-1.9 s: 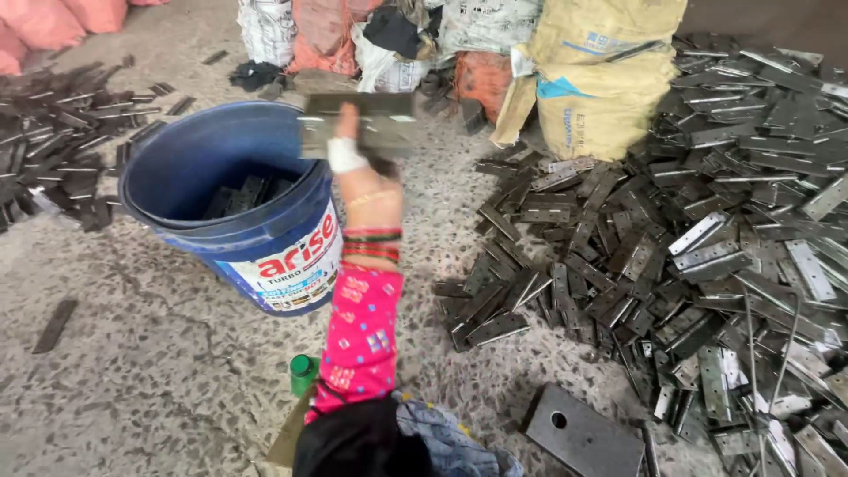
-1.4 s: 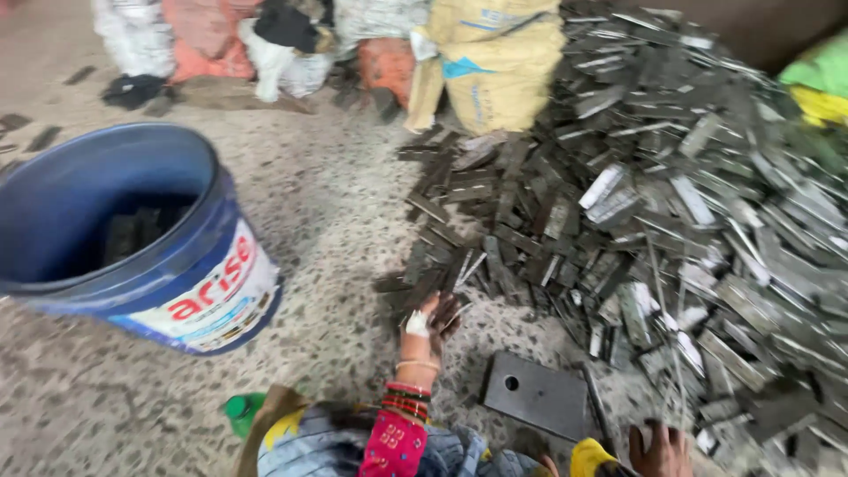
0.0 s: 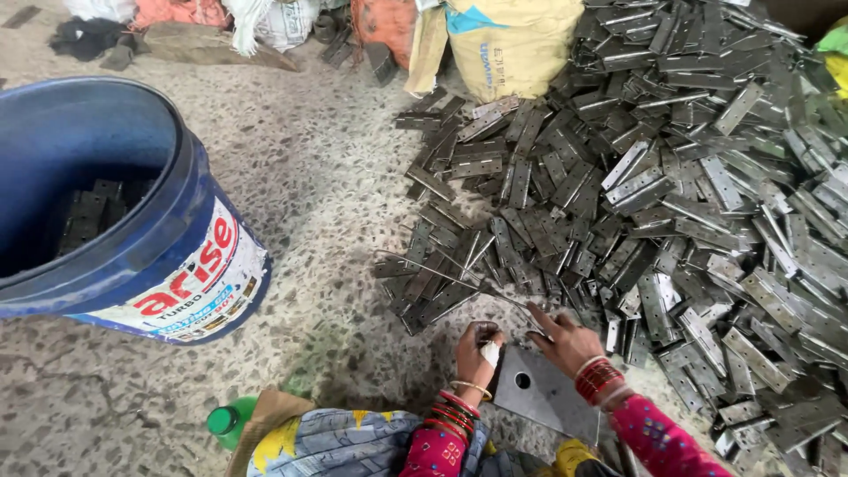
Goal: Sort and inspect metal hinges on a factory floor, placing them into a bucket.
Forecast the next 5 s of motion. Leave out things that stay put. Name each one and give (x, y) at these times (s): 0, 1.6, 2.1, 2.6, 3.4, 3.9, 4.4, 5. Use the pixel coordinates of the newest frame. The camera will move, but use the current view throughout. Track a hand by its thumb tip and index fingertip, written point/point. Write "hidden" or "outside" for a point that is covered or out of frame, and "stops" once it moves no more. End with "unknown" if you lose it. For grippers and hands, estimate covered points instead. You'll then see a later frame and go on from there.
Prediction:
long metal tongs: (480, 286) (438, 113) (440, 131) (466, 155) (482, 148) (521, 236) (520, 165) (566, 206)
right hand: (535, 336)/(533, 302) (463, 164)/(465, 132) (460, 180)/(462, 153) (492, 217)/(501, 189) (505, 197)/(507, 174) (569, 302)/(565, 266) (554, 231)/(559, 192) (603, 265)/(597, 229)

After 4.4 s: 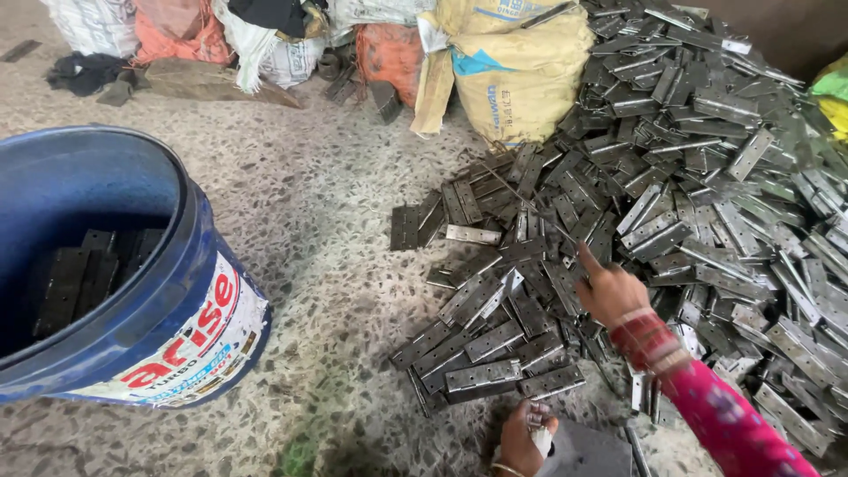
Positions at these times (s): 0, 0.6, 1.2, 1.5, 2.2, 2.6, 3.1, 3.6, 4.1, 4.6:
long metal tongs: (556, 228) (598, 266) (624, 385) (618, 339) (514, 200) (549, 286) (637, 387) (488, 246) (559, 346) (509, 260)
left hand: (555, 420)/(545, 412) (545, 414)/(535, 407) (548, 417)/(538, 411) (553, 418)/(540, 412) (543, 417)/(535, 409) (518, 406)/(523, 407) (548, 417)/(538, 412) (545, 424)/(537, 413) (549, 420)/(539, 412) (548, 428)/(537, 419)
right hand: (578, 284)/(583, 242) (631, 320)/(622, 280) (673, 471)/(667, 425) (666, 436)/(668, 388) (525, 233)/(525, 205) (586, 333)/(575, 294) (687, 450)/(672, 408) (515, 285)/(508, 251) (626, 407)/(602, 369) (544, 304)/(538, 273)

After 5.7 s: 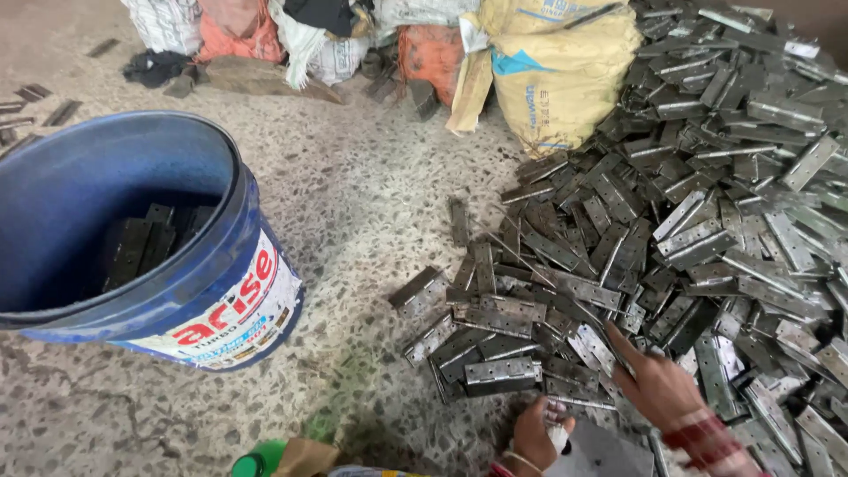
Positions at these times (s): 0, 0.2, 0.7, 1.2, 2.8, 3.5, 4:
long metal tongs: (570, 302) (511, 262) (513, 261) (561, 331) (703, 405) stops
folded steel hinge: (502, 375) (502, 375) (502, 375) (502, 375) (502, 375) (491, 374) (521, 356)
left hand: (573, 423)/(561, 414) (568, 423)/(557, 414) (556, 424)/(553, 417) (569, 426)/(558, 414) (563, 418)/(551, 411) (493, 393)/(490, 382) (466, 367)/(464, 359)
right hand: (613, 368)/(610, 321) (548, 314)/(546, 279) (544, 314)/(544, 276) (620, 398)/(605, 351) (660, 464)/(681, 427) (505, 412)/(502, 382) (519, 378)/(528, 362)

